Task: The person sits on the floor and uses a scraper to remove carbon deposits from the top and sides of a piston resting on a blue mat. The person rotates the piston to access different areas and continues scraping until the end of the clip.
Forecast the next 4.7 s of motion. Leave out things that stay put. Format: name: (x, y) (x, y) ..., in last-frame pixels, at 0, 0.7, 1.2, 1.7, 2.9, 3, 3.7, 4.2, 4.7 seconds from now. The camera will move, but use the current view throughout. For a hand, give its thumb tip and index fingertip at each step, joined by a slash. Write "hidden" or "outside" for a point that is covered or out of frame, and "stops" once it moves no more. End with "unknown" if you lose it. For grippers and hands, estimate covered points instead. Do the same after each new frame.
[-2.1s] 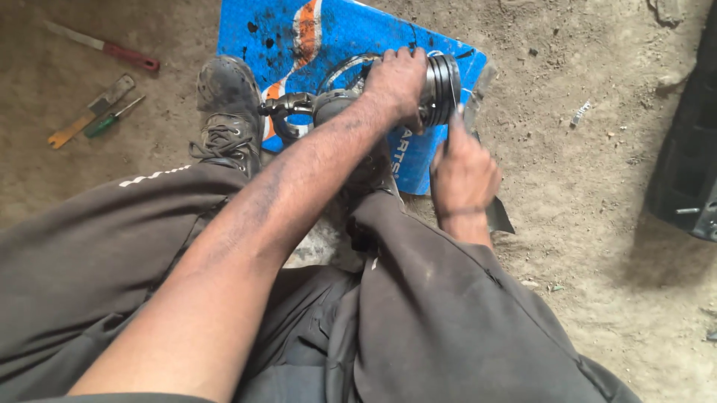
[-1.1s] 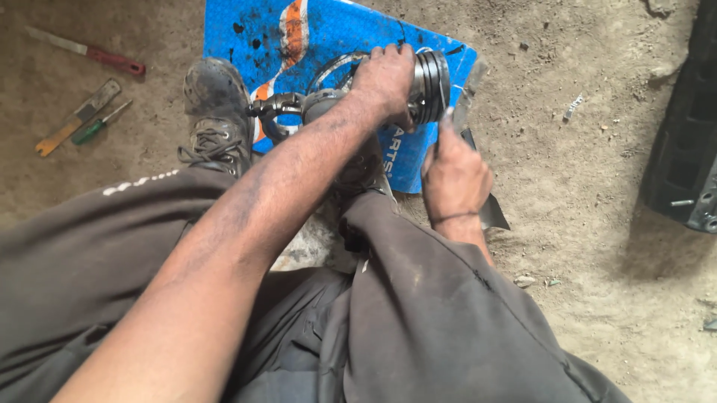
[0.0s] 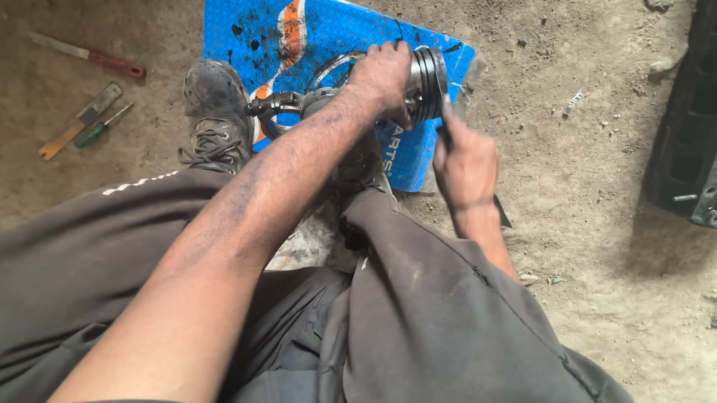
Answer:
metal piston with connecting rod: (406, 85) (406, 88) (413, 92) (407, 77) (409, 78) (406, 91) (429, 86) (410, 77) (409, 84)
thin scraper with black handle: (445, 101) (445, 97) (453, 115) (448, 89) (441, 94) (438, 128) (456, 105) (442, 100) (440, 84)
left hand: (402, 130)/(395, 56) (402, 131)/(395, 59) (403, 121)/(420, 39) (401, 72)/(411, 26) (405, 86)/(416, 38) (403, 83)/(418, 36) (421, 92)/(432, 78) (393, 94)/(410, 43) (396, 112)/(411, 43)
right hand: (440, 132)/(440, 98) (440, 135)/(441, 101) (439, 140)/(441, 100) (436, 134)/(440, 101) (431, 140)/(447, 108) (430, 139)/(448, 105) (441, 147)/(460, 116) (426, 134)/(443, 97) (418, 136)/(434, 95)

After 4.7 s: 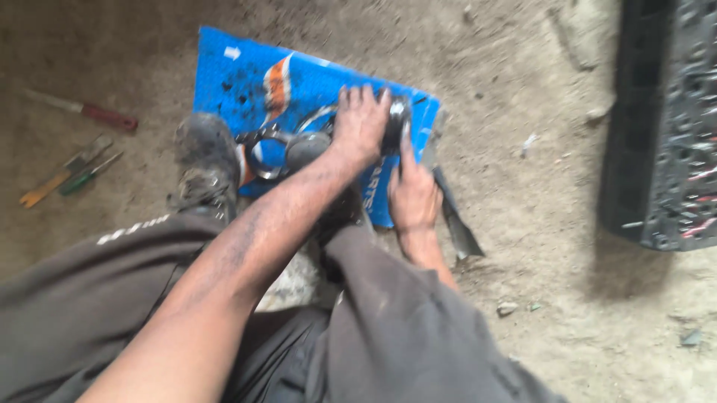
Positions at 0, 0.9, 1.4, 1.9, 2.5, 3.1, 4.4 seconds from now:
thin scraper with black handle: (407, 127) (409, 148) (403, 159) (406, 124) (404, 118) (403, 129) (406, 153)
left hand: (371, 150)/(381, 91) (371, 155)/(380, 93) (373, 151)/(382, 91) (376, 132)/(382, 95) (378, 120)/(382, 98) (379, 124)/(384, 97) (378, 134)/(385, 96)
right hand: (391, 172)/(402, 136) (395, 163)/(407, 144) (395, 162)/(407, 139) (393, 166)/(410, 141) (395, 154)/(406, 129) (398, 160)/(399, 135) (394, 173)/(407, 135)

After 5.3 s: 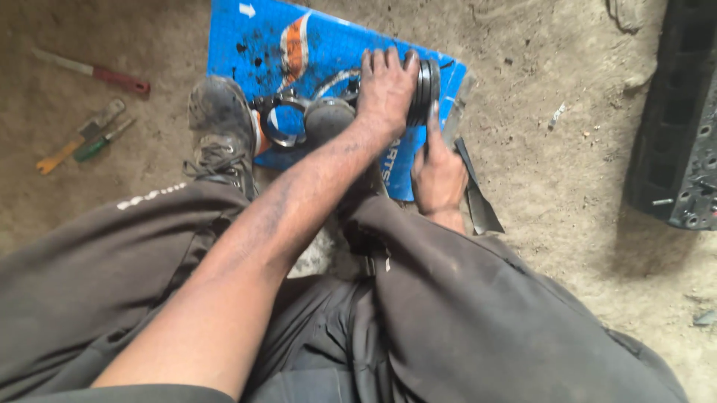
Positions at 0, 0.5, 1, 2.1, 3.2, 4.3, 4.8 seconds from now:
metal piston with connecting rod: (406, 94) (408, 96) (410, 85) (412, 80) (388, 47) outside (397, 36)
thin scraper with black handle: (435, 105) (433, 116) (440, 85) (481, 132) (454, 54) outside outside
left hand: (398, 95)/(413, 44) (397, 101)/(414, 48) (398, 103)/(411, 53) (422, 109)/(410, 31) (328, 83)/(333, 46) (349, 26)/outside (359, 51)/(358, 36)
right hand: (422, 140)/(434, 97) (419, 141)/(437, 102) (425, 118)/(440, 74) (467, 141)/(477, 137) (444, 66)/(453, 56) outside outside

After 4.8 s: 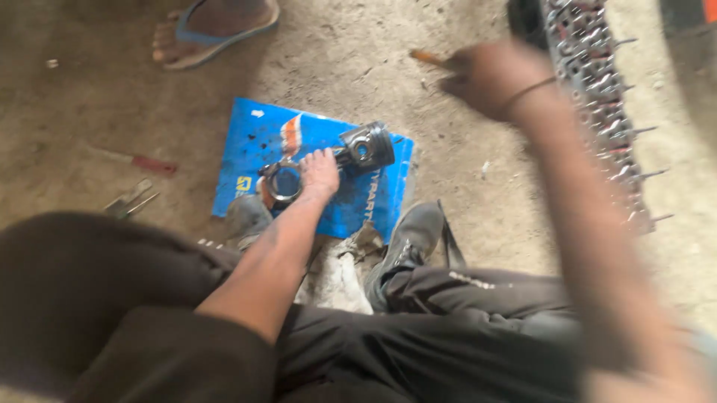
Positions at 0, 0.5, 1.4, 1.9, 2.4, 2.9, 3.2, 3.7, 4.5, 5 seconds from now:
metal piston with connecting rod: (354, 153) (351, 157) (336, 167) (346, 169) (349, 177) (349, 174) (349, 176) (348, 178) stops
thin scraper with black handle: (441, 63) (388, 144) (371, 150) (370, 162) (378, 171) (373, 185) (367, 191) (370, 173) (370, 172) (367, 166)
left hand: (329, 164)/(327, 156) (322, 171)/(325, 161) (303, 204)/(299, 201) (340, 190)/(343, 133) (352, 205)/(350, 158) (355, 205)/(352, 152) (355, 206)/(353, 152) (354, 203)/(352, 153) (355, 204)/(353, 158) (355, 202)/(353, 159)
right hand: (440, 90)/(458, 81) (378, 150)/(380, 151) (362, 158)/(366, 170) (361, 165)/(366, 171) (380, 182)/(382, 167) (368, 206)/(372, 187) (361, 217)/(367, 187) (363, 200)/(368, 172) (364, 195)/(370, 167) (360, 189)/(369, 163)

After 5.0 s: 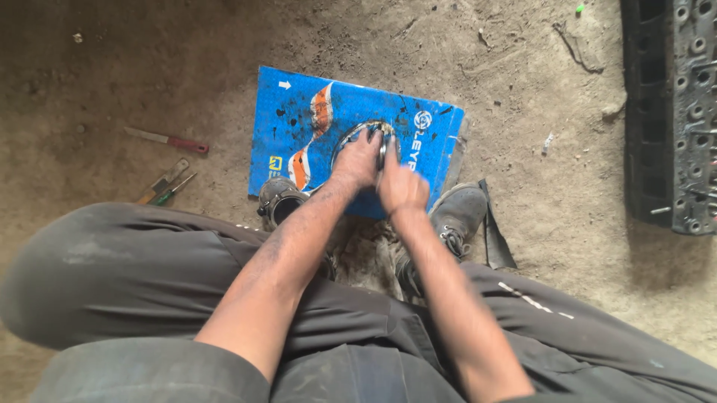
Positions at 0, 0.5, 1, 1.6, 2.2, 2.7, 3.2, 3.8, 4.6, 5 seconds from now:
thin scraper with black handle: (392, 143) (395, 140) (393, 141) (394, 166) (396, 166) (396, 161) (394, 156) (392, 148) (391, 137) (392, 149)
right hand: (384, 172)/(395, 138) (387, 170)/(394, 138) (384, 171)/(394, 137) (387, 190)/(396, 155) (389, 200)/(398, 166) (389, 190)/(399, 157) (388, 183)/(398, 150) (384, 174)/(391, 145) (387, 159)/(391, 135) (389, 171)/(395, 142)

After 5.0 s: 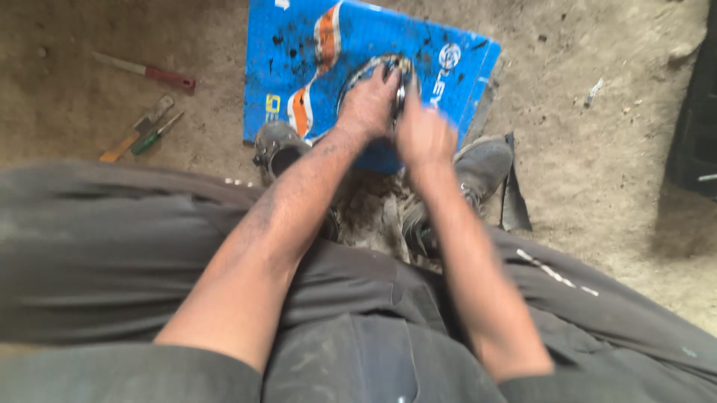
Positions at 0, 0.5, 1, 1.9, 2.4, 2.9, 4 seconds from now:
metal piston with connecting rod: (383, 103) (382, 90) (371, 100) (392, 89) stops
thin scraper with black handle: (412, 85) (407, 83) (402, 80) (418, 95) (417, 91) (417, 76) (412, 105)
left hand: (392, 134)/(397, 63) (392, 116)/(400, 55) (381, 118)/(383, 58) (396, 123)/(396, 51) (397, 122)/(398, 54) (395, 118)/(400, 51) (396, 126)/(399, 51)
right hand: (407, 113)/(416, 77) (403, 104)/(405, 90) (399, 116)/(403, 77) (410, 115)/(419, 71) (411, 123)/(420, 78) (411, 118)/(419, 73) (410, 140)/(417, 97)

